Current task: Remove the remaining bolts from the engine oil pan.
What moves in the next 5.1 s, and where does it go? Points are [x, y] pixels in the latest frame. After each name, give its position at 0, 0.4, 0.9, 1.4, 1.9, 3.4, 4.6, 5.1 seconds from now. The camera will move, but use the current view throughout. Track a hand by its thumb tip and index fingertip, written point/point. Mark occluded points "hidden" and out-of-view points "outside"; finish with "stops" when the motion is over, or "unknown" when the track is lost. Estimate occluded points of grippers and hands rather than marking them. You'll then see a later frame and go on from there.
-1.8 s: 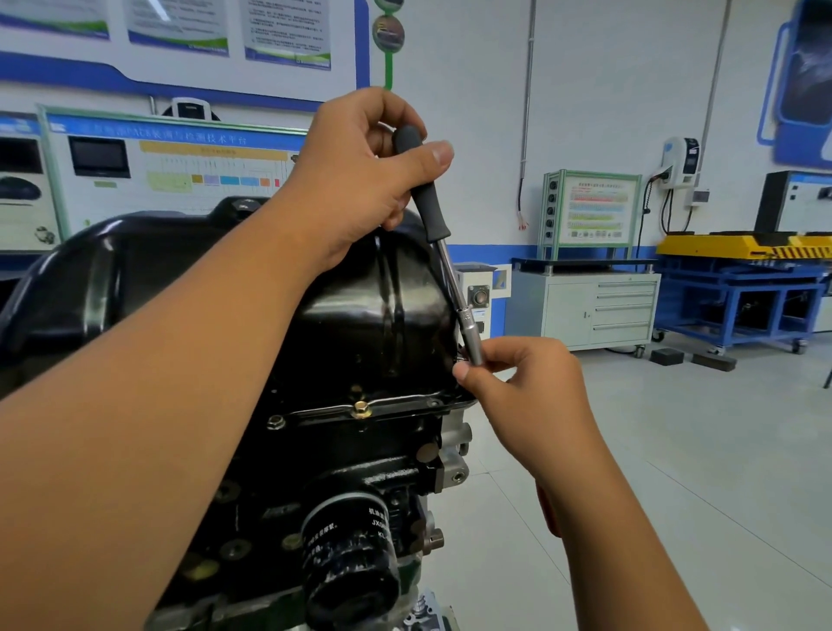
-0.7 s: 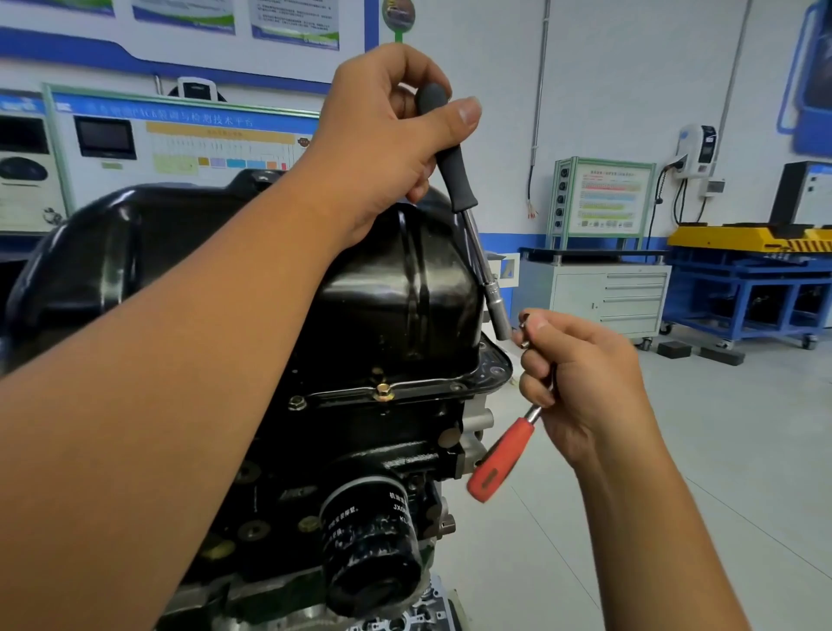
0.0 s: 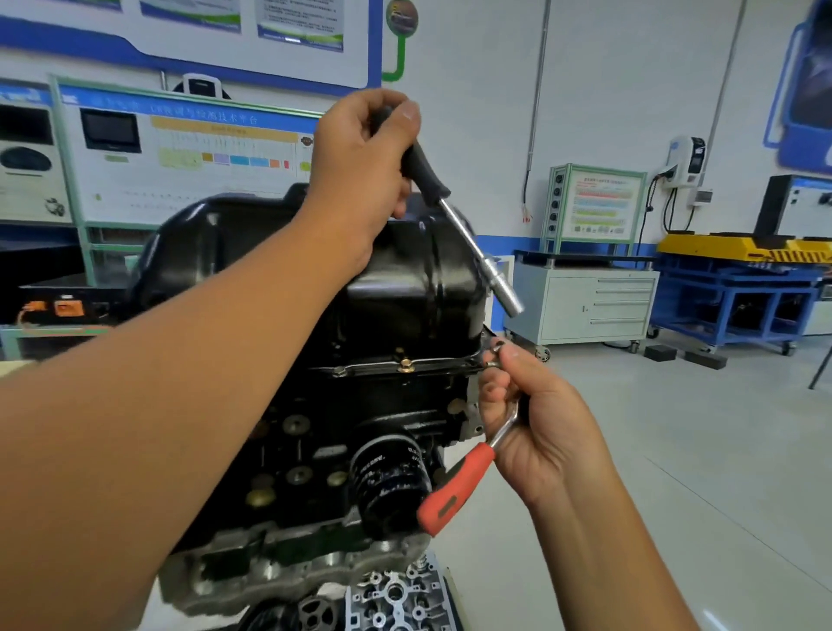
black-handled socket driver: [445, 206] outside hidden hidden hidden [160, 218] [390, 245] [411, 245]
red-handled ratchet wrench: [476, 464] outside outside outside outside [332, 356] [483, 209] [517, 180]
small metal flange bolt: [495, 354] outside outside outside hidden hidden hidden hidden
left hand: [407, 115]/[411, 114] outside unknown
right hand: [492, 347]/[485, 343] outside outside outside outside [238, 208]/[219, 212] [431, 134]/[426, 144] [454, 107]/[448, 117]

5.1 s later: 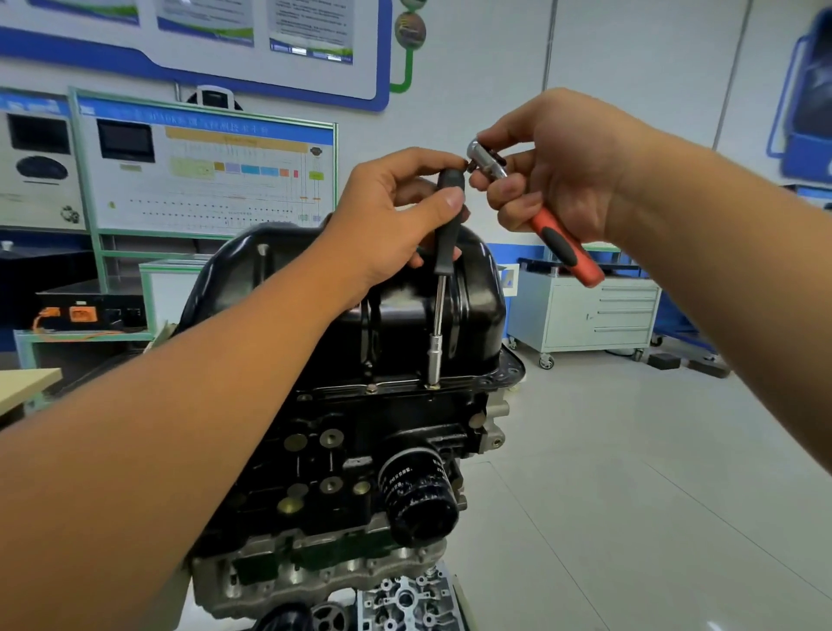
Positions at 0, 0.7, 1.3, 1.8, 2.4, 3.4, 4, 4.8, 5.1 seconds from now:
red-handled ratchet wrench: [539, 219] [547, 190] [569, 191] [562, 186] [567, 168] [523, 181] [555, 174] hidden hidden
left hand: [458, 190]/[464, 163] [467, 207]/[452, 182] [477, 208]/[458, 199] [460, 209]/[478, 184] [455, 209]/[482, 185] [473, 212]/[430, 207] [491, 235]/[463, 226] [462, 241]/[468, 229] [467, 245]/[465, 235]
right hand: [483, 153]/[478, 162] [463, 148]/[458, 152] [481, 158]/[486, 165] [470, 158]/[473, 161] [471, 158]/[471, 157] [451, 148]/[448, 174] [461, 160]/[469, 177] [401, 137]/[456, 187] [425, 145]/[474, 180]

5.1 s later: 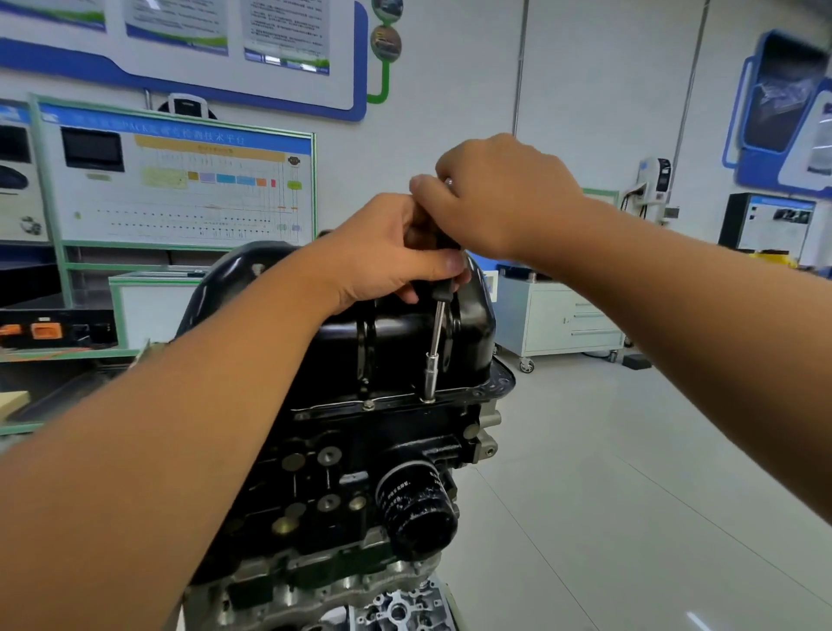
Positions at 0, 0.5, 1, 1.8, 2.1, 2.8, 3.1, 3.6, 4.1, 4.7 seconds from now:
red-handled ratchet wrench: hidden [558, 209] [552, 210] [489, 188] [553, 246] [500, 449] [505, 444] [505, 452] [501, 459] hidden
left hand: [461, 263]/[457, 253] [456, 280]/[454, 263] [478, 279]/[460, 248] [448, 253]/[460, 227] [460, 260]/[459, 201] [474, 216]/[468, 216] [455, 213]/[463, 212] [451, 206]/[468, 203] [449, 213]/[475, 199] [462, 212]/[475, 204]
right hand: [418, 168]/[466, 201] [414, 182]/[438, 178] [480, 206]/[469, 196] [477, 197]/[466, 184] [504, 183]/[488, 139] [416, 338]/[446, 367] [424, 346]/[442, 369] [425, 351]/[442, 374] [419, 356]/[444, 377] [418, 352]/[440, 371]

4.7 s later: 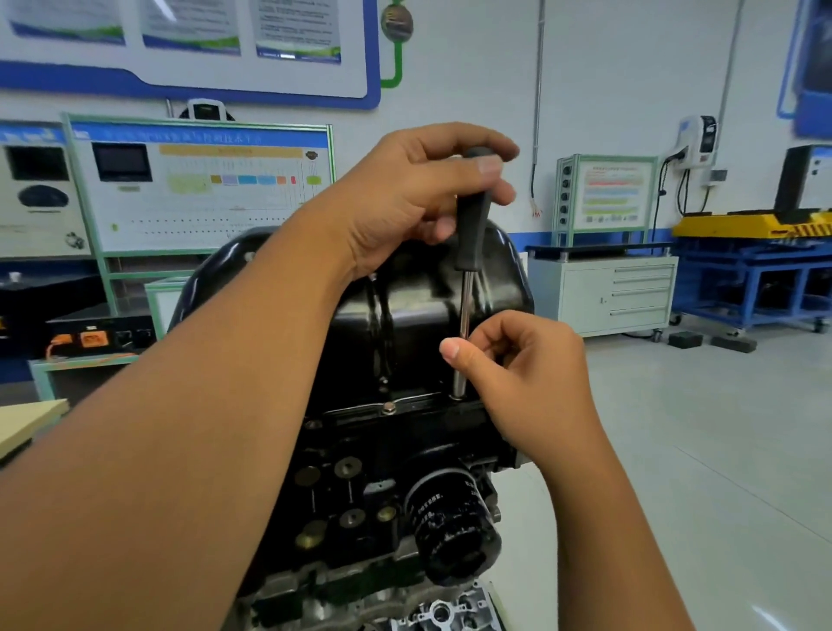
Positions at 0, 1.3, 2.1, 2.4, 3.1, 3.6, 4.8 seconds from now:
left hand: [487, 168]/[503, 158] [489, 187]/[470, 163] [484, 157]/[479, 150] [484, 167]/[475, 148] [490, 170]/[486, 155] [488, 164]/[473, 157] [487, 165]/[495, 169]

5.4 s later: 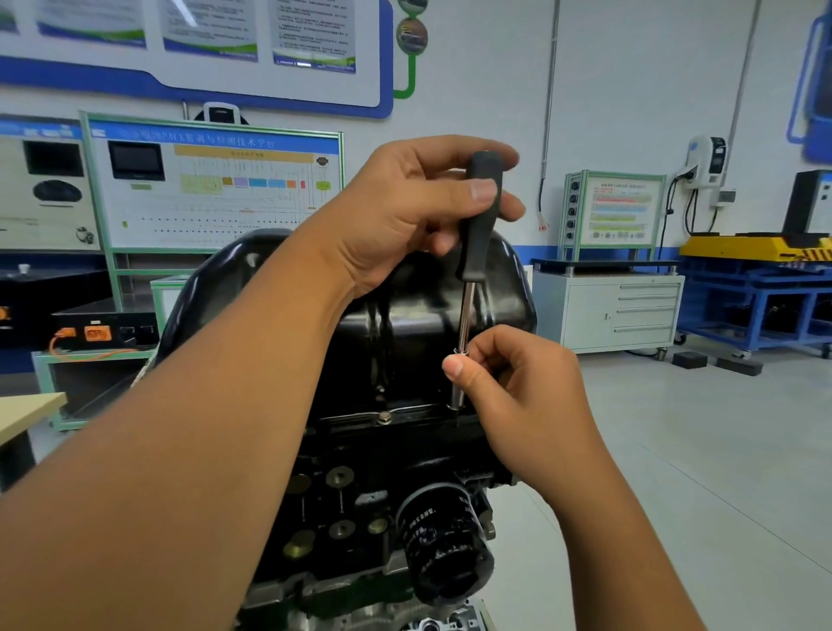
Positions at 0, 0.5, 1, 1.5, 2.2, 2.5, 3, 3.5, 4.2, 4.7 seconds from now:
left hand: [484, 190]/[504, 166] [476, 169]/[502, 159] [481, 175]/[494, 166] [475, 181]/[504, 165] [478, 181]/[484, 162] [482, 171]/[498, 174] [470, 173]/[494, 158] [463, 172]/[485, 160] [466, 176]/[473, 161] [473, 180]/[493, 162]

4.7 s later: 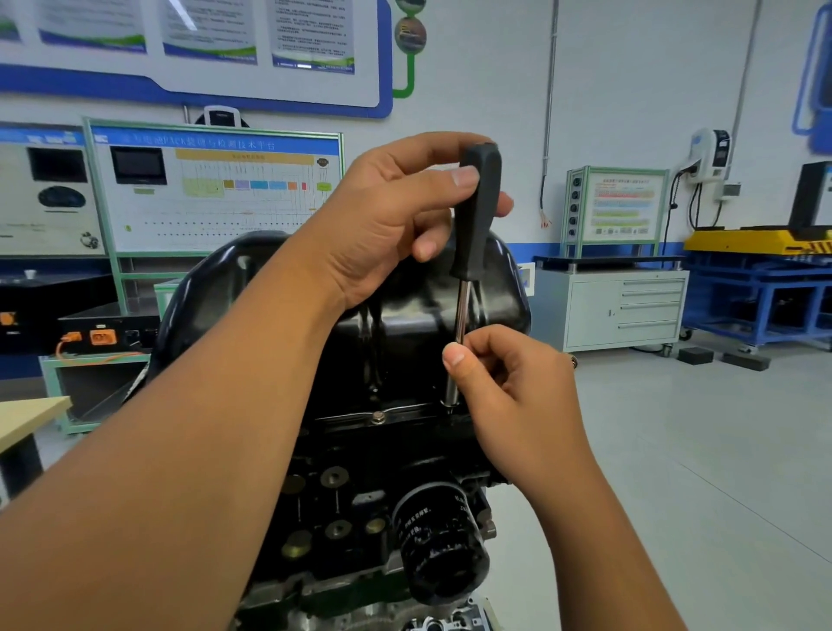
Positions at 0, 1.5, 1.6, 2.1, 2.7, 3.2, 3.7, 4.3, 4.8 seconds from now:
left hand: [462, 179]/[482, 160] [473, 198]/[480, 168] [476, 202]/[475, 172] [482, 198]/[475, 176] [493, 198]/[476, 186] [498, 208]/[485, 176] [506, 217]/[493, 141] [500, 207]/[489, 139] [480, 188]/[455, 154]
right hand: [453, 346]/[458, 380] [446, 345]/[458, 368] [436, 344]/[458, 361] [434, 346]/[460, 366] [438, 348]/[456, 370] [432, 357]/[462, 389] [428, 376]/[463, 386] [427, 393]/[460, 392] [424, 395]/[456, 394]

